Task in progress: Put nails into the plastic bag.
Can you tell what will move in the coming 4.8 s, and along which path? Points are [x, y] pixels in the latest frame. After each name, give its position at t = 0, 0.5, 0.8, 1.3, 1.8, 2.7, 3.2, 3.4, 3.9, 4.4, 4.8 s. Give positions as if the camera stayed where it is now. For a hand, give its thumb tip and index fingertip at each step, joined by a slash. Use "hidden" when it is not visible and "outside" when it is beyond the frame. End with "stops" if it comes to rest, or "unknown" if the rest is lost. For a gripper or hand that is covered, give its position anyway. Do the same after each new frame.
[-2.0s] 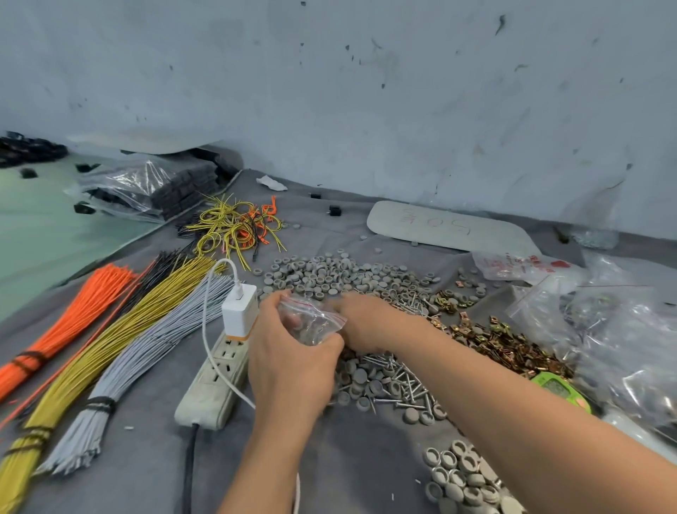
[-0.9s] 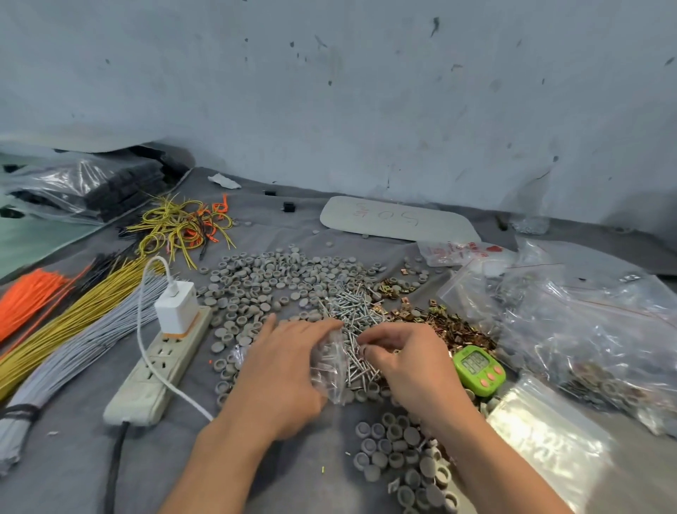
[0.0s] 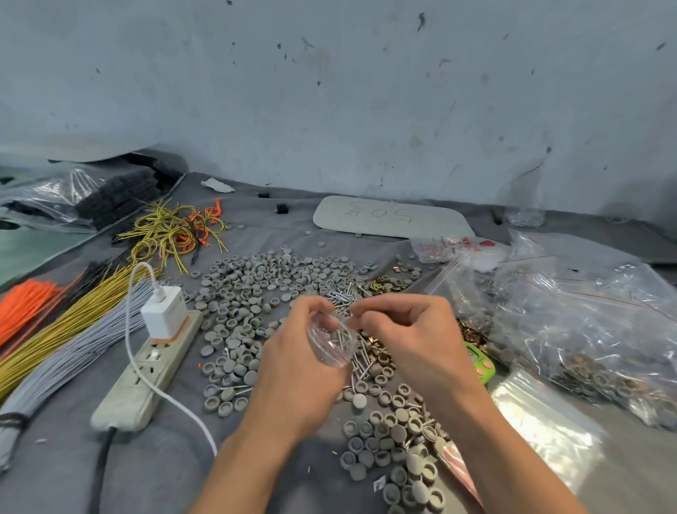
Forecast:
small clear zip bag: [332, 339] [284, 326] [291, 329] [337, 344] [288, 319] [347, 360] [322, 339] [327, 342] [342, 356] [302, 323] [287, 326]
left hand: [352, 357]/[339, 312] [298, 308]/[276, 280] [298, 301]/[284, 283] [350, 348]/[352, 312] [314, 331]/[291, 290] [344, 366]/[362, 325] [321, 360]/[325, 301] [323, 361]/[330, 305] [348, 360]/[362, 315] [327, 333]/[308, 285] [312, 317]/[293, 280]
right hand: [362, 319]/[348, 310] [361, 412]/[361, 407] [353, 395]/[355, 388] [342, 335]/[332, 324] [369, 388]/[353, 388] [345, 342]/[336, 355] [370, 385]/[365, 386] [369, 383]/[361, 379] [342, 346]/[332, 341] [385, 380]/[392, 383] [382, 391]/[387, 392]

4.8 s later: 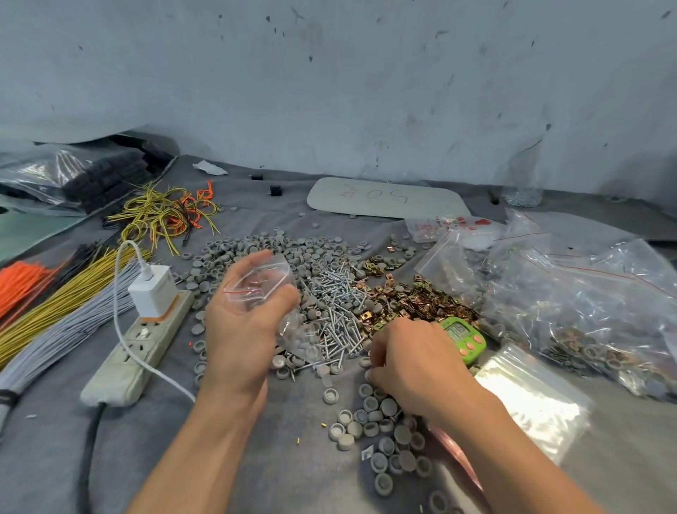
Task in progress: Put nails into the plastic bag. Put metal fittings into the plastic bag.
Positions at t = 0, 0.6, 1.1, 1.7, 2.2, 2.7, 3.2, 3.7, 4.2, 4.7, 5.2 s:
small clear zip bag: [273, 300] [322, 315] [292, 305] [318, 321] [293, 308] [295, 307] [299, 309] [315, 320] [323, 324] [297, 306] [315, 322]
brass metal fitting: hidden hidden hidden hidden hidden hidden [369, 316] [380, 296] hidden hidden hidden
left hand: [298, 291]/[279, 255] [340, 328]/[333, 278] [308, 320]/[293, 271] [332, 332]/[330, 292] [297, 323]/[291, 275] [299, 318]/[294, 277] [305, 322]/[303, 280] [323, 331]/[326, 293] [333, 335]/[339, 291] [319, 323]/[300, 272] [316, 347]/[316, 278]
right hand: [372, 365]/[376, 366] [341, 298]/[334, 292] [372, 356]/[367, 355] [330, 308]/[325, 305] [399, 323]/[375, 313] [373, 326]/[374, 331] [377, 316]/[366, 314] [379, 299]/[380, 289] [341, 325]/[331, 312] [367, 322]/[350, 325] [377, 339]/[350, 338]

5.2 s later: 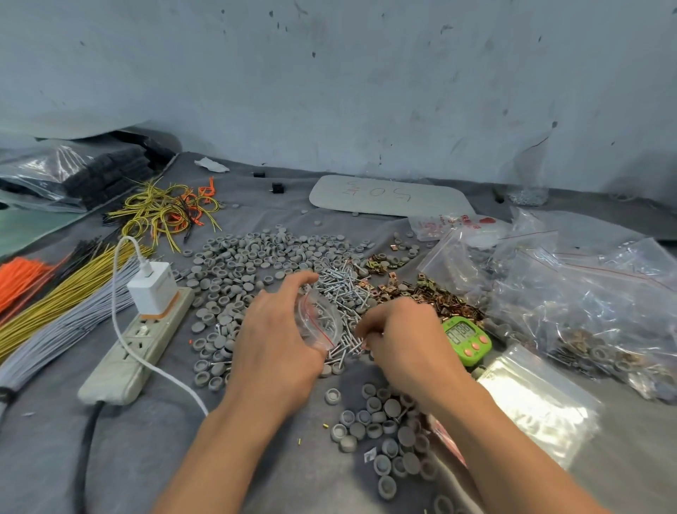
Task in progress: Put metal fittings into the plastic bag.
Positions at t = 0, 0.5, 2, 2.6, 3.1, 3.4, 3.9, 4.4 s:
small clear zip bag: [317, 320] [331, 324] [327, 320] [325, 320] [325, 316] [324, 316] [326, 316] [329, 320]
left hand: [317, 346]/[318, 276] [342, 346]/[337, 277] [338, 335]/[333, 271] [337, 336]/[332, 272] [340, 333]/[330, 269] [340, 332]/[331, 269] [339, 331]/[330, 270] [339, 338]/[334, 270]
right hand: [380, 339]/[352, 337] [357, 298]/[352, 281] [395, 305]/[383, 302] [401, 300]/[394, 309] [353, 295]/[350, 291] [392, 316]/[382, 312] [382, 313]/[387, 318] [372, 291]/[363, 284]

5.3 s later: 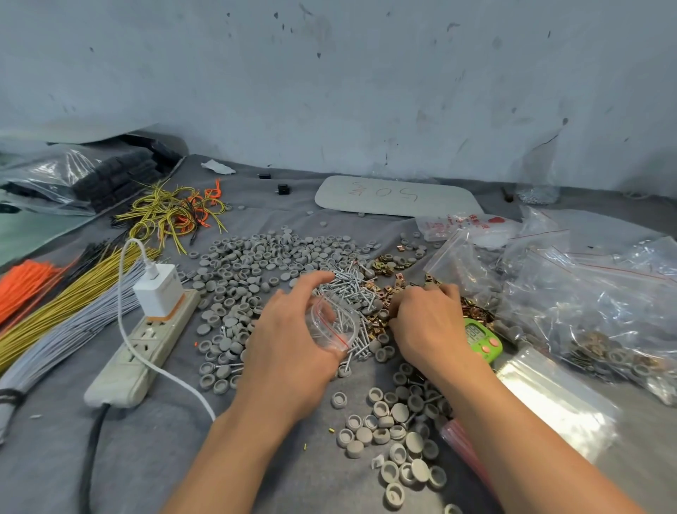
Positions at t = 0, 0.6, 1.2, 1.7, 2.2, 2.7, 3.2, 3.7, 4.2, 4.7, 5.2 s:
small clear zip bag: [332, 323] [329, 324] [330, 326] [271, 302] [249, 296] [319, 317] [290, 302] [300, 311] [319, 311] [300, 306] [318, 323]
left hand: [345, 341]/[337, 272] [339, 349]/[335, 274] [345, 347]/[341, 273] [300, 290]/[267, 248] [276, 282]/[247, 246] [340, 334]/[330, 277] [315, 317]/[297, 269] [318, 332]/[307, 276] [338, 332]/[324, 271] [325, 322]/[306, 269] [340, 334]/[328, 269]
right hand: [399, 315]/[391, 314] [407, 312]/[395, 311] [337, 312]/[333, 315] [326, 330]/[346, 340] [356, 289]/[356, 296] [332, 295]/[324, 301] [333, 345]/[352, 346] [355, 330]/[356, 333] [351, 292]/[338, 290] [361, 363]/[352, 366] [318, 310]/[308, 299]

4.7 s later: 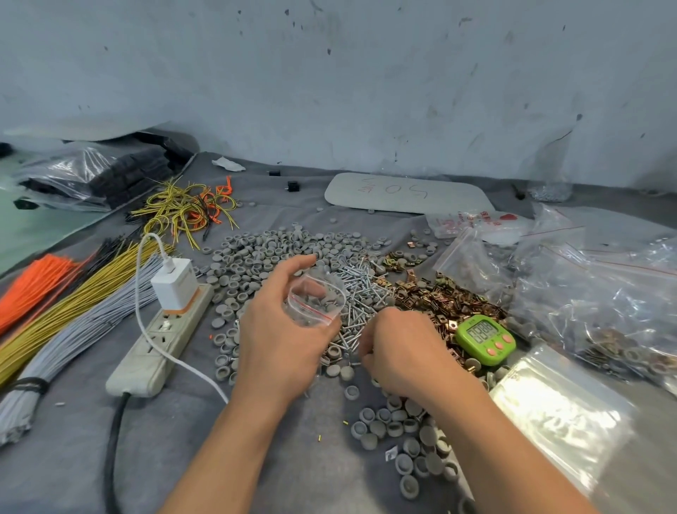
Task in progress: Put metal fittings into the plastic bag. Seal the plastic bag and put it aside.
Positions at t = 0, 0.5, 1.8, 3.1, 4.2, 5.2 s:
small clear zip bag: [315, 300] [333, 317] [334, 314] [321, 307] [316, 305] [341, 331]
left hand: [339, 317]/[321, 263] [354, 328]/[343, 263] [347, 329]/[337, 260] [352, 323]/[329, 255] [347, 323]/[322, 252] [309, 297]/[310, 292]
right hand: [374, 358]/[365, 361] [333, 304]/[323, 293] [353, 296]/[355, 306] [331, 300]/[322, 287] [327, 293]/[320, 290] [369, 306]/[367, 296]

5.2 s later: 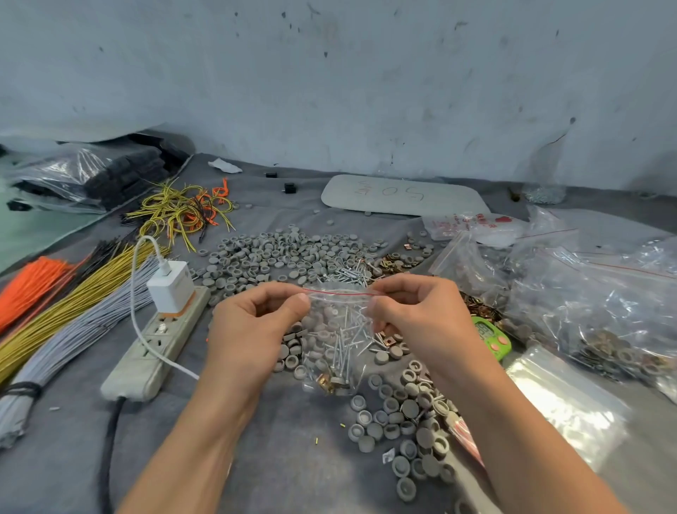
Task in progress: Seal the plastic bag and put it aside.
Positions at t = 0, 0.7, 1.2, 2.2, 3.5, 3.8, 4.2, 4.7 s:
small clear zip bag: [338, 334] [341, 334] [340, 337] [340, 345] [339, 335] [338, 337] [338, 339] [347, 293]
left hand: [306, 300]/[307, 295] [306, 300]/[310, 300] [309, 302]/[312, 309] [342, 312]/[344, 306] [309, 301]/[308, 317] [322, 293]/[323, 295] [331, 301]/[336, 299] [334, 310]/[339, 314]
right hand: [366, 308]/[364, 299] [376, 293]/[374, 302] [367, 302]/[368, 309] [338, 307]/[335, 305] [358, 303]/[352, 305] [357, 300]/[355, 308] [346, 304]/[347, 304] [330, 329]/[337, 339]

